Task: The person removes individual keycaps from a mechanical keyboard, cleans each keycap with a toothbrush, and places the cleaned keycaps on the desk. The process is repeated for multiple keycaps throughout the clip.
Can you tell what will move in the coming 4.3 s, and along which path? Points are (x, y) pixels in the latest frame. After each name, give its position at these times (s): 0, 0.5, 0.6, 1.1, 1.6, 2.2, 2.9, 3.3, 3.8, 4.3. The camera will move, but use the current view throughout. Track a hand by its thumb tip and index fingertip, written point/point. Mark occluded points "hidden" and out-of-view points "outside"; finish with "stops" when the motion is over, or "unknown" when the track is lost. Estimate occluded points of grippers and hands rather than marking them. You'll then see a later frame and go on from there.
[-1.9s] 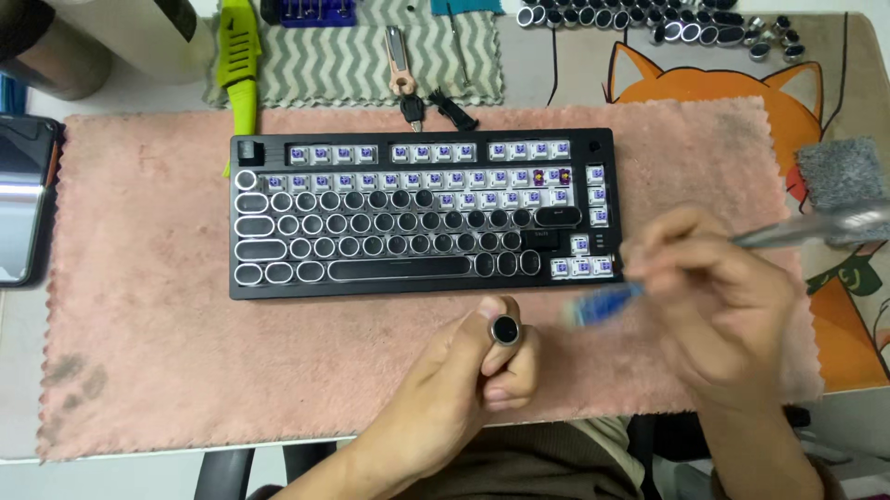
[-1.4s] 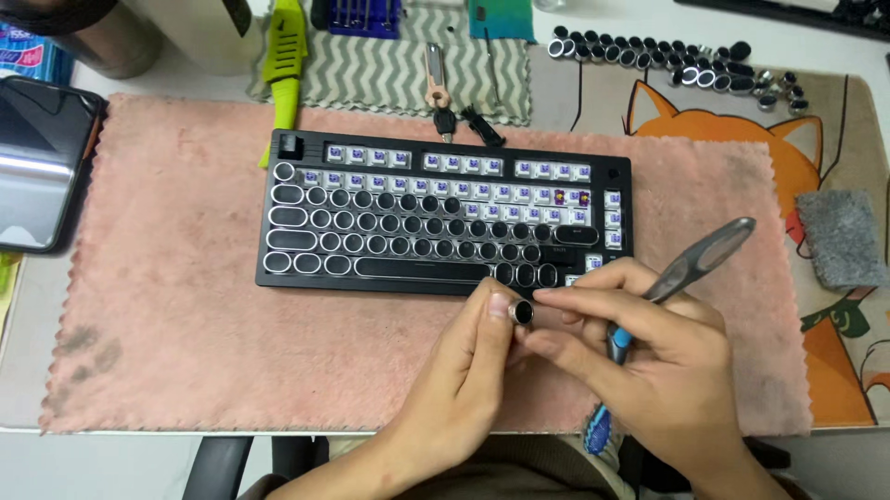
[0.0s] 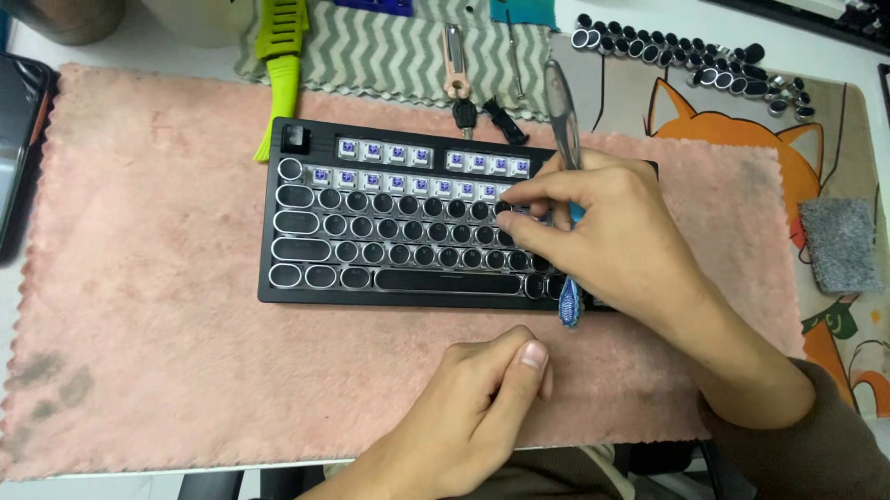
blue and gray toothbrush: (572, 187) (578, 185) (579, 184) (566, 170) (605, 156) (790, 85) (745, 199) (716, 379) (754, 362) (751, 368)
round black keycap with silver rim: hidden hidden hidden hidden hidden (743, 69) (660, 201) (613, 381) (611, 403) (607, 402)
left hand: (542, 351)/(540, 396) (536, 345)/(540, 391) (538, 344)/(540, 391) (537, 343)/(535, 389) (543, 342)/(539, 393) (524, 336)/(524, 388) (546, 328)/(556, 322) (595, 383)/(601, 375) (605, 407)/(606, 424) (598, 408)/(608, 406)
right hand: (500, 221)/(501, 196) (506, 217)/(502, 201) (504, 216)/(503, 204) (502, 209)/(502, 210) (530, 190)/(531, 184) (732, 94)/(751, 69) (669, 225)/(665, 194) (623, 404)/(623, 363) (697, 406)/(701, 376) (637, 409)/(651, 373)

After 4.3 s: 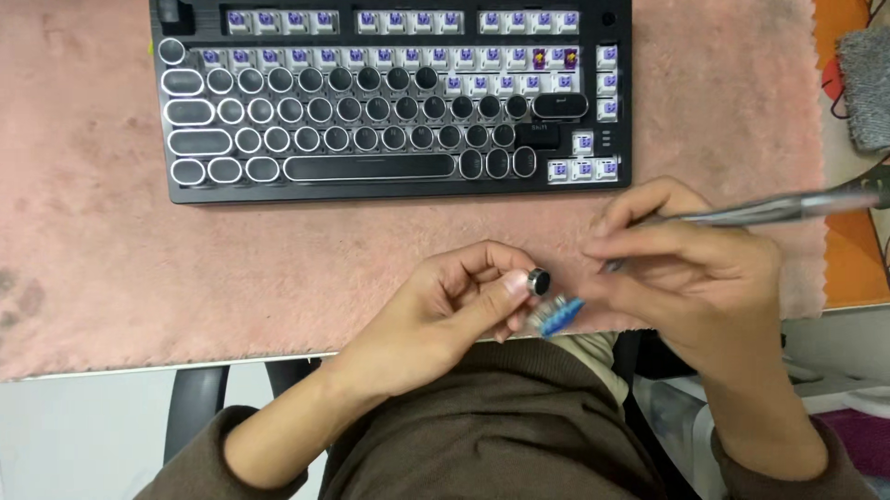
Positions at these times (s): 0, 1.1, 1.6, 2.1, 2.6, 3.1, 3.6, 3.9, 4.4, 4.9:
blue and gray toothbrush: (702, 226) (695, 217) (684, 217) (693, 206) (695, 211) (686, 210) (680, 196) (678, 198) (679, 195) (709, 197)
round black keycap with silver rim: (538, 282) (530, 253) (531, 263) (542, 264) (542, 268) (533, 261) (520, 249) (515, 253) (525, 257) (537, 276)
left hand: (524, 288)/(542, 288) (516, 256)/(524, 246) (519, 260)/(532, 254) (531, 258)/(535, 258) (529, 260)/(537, 261) (522, 254)/(534, 251) (513, 247)/(527, 255) (512, 253)/(527, 263) (518, 255)/(526, 275) (533, 272)/(538, 280)
right hand: (575, 289)/(587, 246) (591, 247)/(606, 228) (590, 244)/(592, 233) (598, 241)/(590, 232) (598, 250)/(589, 243) (592, 250)/(580, 238) (595, 234)/(580, 225) (595, 235)/(579, 224) (594, 236)/(580, 229) (591, 223)/(593, 232)

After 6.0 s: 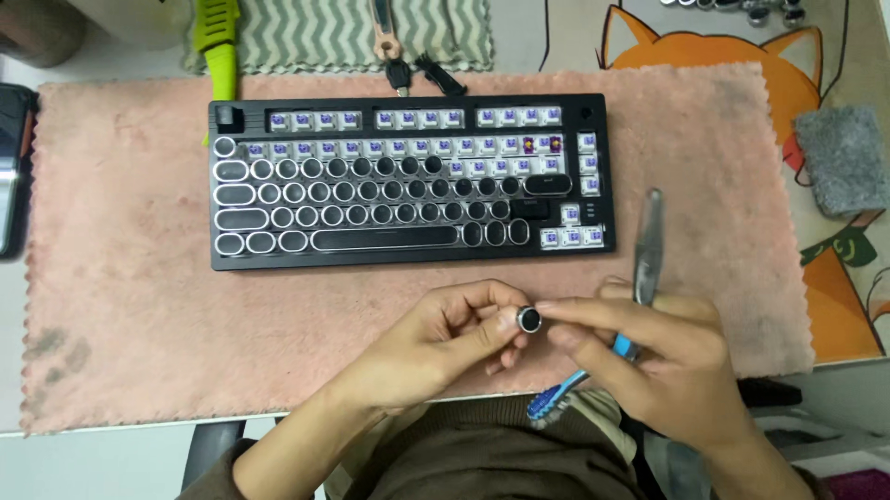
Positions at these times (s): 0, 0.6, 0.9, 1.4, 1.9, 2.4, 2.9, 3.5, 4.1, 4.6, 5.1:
blue and gray toothbrush: (633, 322) (573, 241) (527, 154) (493, 133) (493, 136) (750, 5) outside outside (626, 310) (623, 317) (729, 255)
round black keycap with silver rim: (528, 319) (504, 241) (465, 169) (445, 161) (451, 163) stops
round black keycap with silver rim: hidden outside outside outside outside outside outside (689, 8) (529, 309) (534, 320) (534, 325)
left hand: (518, 323)/(534, 328) (475, 276)/(517, 286) (486, 287)/(504, 304) (492, 297)/(503, 314) (493, 294)/(508, 313) (502, 291)/(513, 309) (507, 293)/(519, 308) (504, 291)/(522, 306) (511, 324)/(533, 313) (518, 331)/(534, 323) (522, 333)/(528, 331)
right hand: (555, 332)/(542, 304) (508, 269)/(494, 232) (457, 182)/(453, 161) (428, 177)/(436, 164) (441, 172)/(444, 155) (679, 22)/outside outside (695, 23)/outside (544, 328)/(543, 289) (545, 340)/(539, 300) (658, 263)/(639, 253)

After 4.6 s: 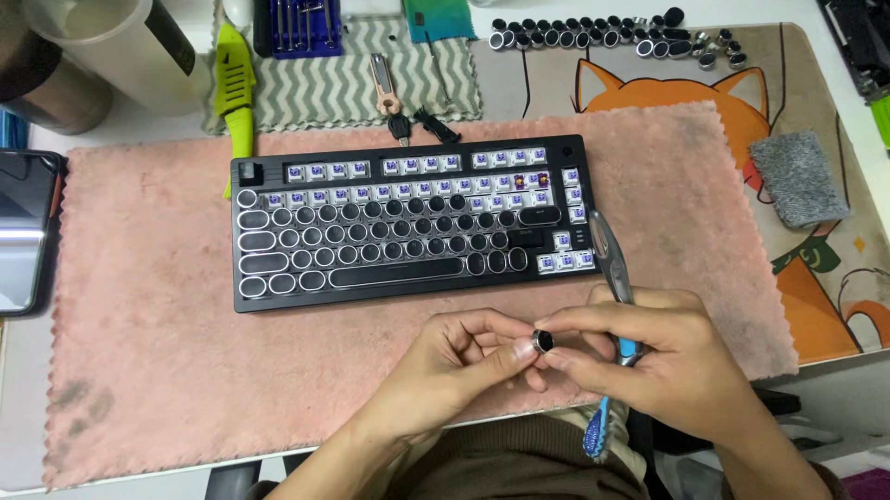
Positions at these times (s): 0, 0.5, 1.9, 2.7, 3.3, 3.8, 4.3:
blue and gray toothbrush: (623, 331) (707, 270) (682, 304) (679, 291) (651, 294) (633, 272) (627, 264)
round black keycap with silver rim: (542, 340) (543, 345) (538, 337) (537, 340) (525, 327) (499, 317) (496, 310)
left hand: (530, 351)/(543, 343) (533, 353)/(538, 350) (530, 347)/(537, 344) (530, 346)/(540, 342) (522, 338)/(529, 329) (500, 336)/(510, 319) (499, 328)/(508, 312)
right hand: (555, 357)/(546, 321) (648, 280)/(630, 273) (601, 332)/(594, 319) (603, 321)/(597, 310) (572, 332)/(566, 315) (564, 301)/(560, 289) (563, 294)/(557, 282)

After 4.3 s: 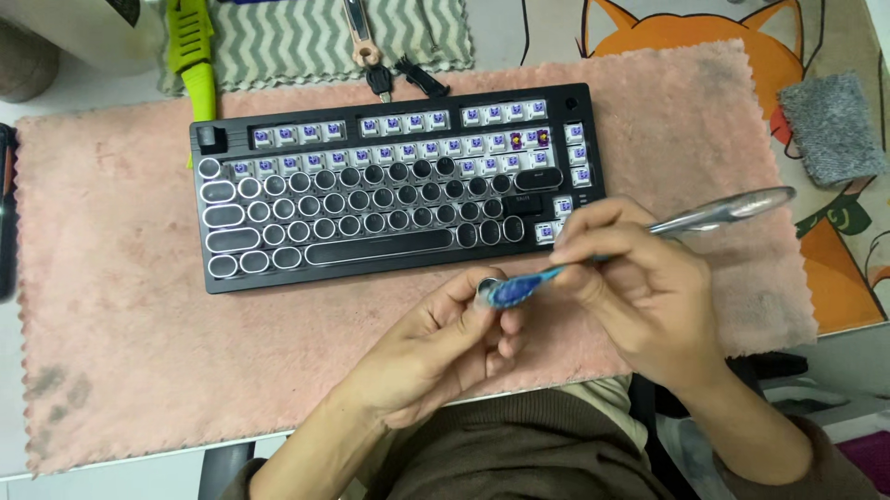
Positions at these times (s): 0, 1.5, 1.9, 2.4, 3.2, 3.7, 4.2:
blue and gray toothbrush: (637, 239) (640, 280) (582, 300) (539, 136) (513, 130) (604, 118) outside
round black keycap with silver rim: (488, 290) (482, 292) (489, 298) (474, 167) (462, 164) stops
left hand: (491, 310)/(500, 293) (470, 278)/(476, 321) (470, 286)/(485, 332) (461, 272)/(498, 322) (462, 269)/(500, 323) (485, 287)/(499, 324) (489, 275)/(506, 319)
right hand: (562, 273)/(556, 259) (550, 314)/(556, 295) (506, 318)/(484, 275) (472, 187)/(467, 158) (455, 179)/(452, 165) (509, 141)/(499, 110) outside

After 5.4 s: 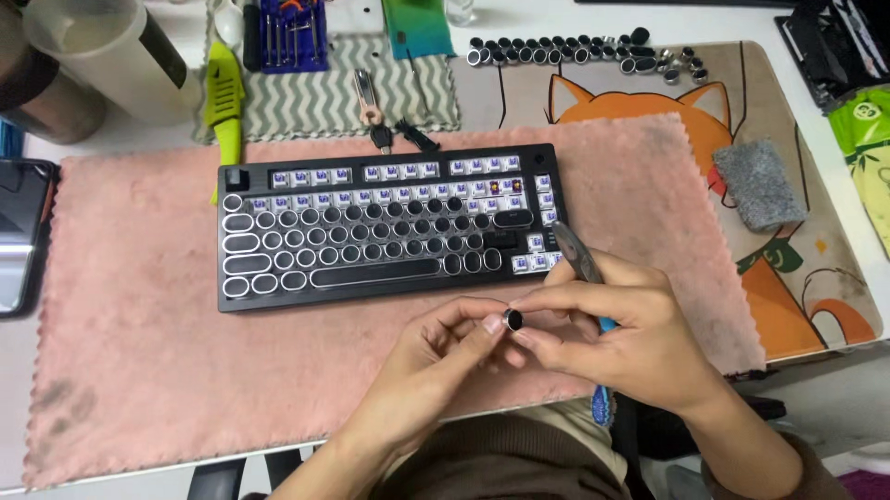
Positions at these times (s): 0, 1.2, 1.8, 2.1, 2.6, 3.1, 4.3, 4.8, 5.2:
blue and gray toothbrush: (601, 312) (610, 276) (611, 285) (606, 284) (618, 275) (610, 277) (635, 294) (607, 310) (584, 303)
round black keycap with silver rim: (513, 319) (511, 335) (513, 342) (511, 341) (497, 330) (483, 324) (503, 361) (509, 337) (518, 337)
left hand: (501, 325)/(519, 321) (500, 328)/(511, 327) (505, 336)/(514, 328) (503, 334)/(509, 329) (487, 325)/(492, 322) (480, 326)/(496, 322) (506, 358)/(509, 349) (489, 330)/(504, 331) (494, 334)/(504, 328)
right hand: (520, 334)/(516, 302) (570, 306)/(564, 288) (563, 317)/(553, 303) (561, 319)/(553, 301) (563, 302)/(558, 284) (553, 300)/(551, 288) (567, 331)/(559, 317) (544, 349)/(580, 360) (523, 336)/(510, 313)

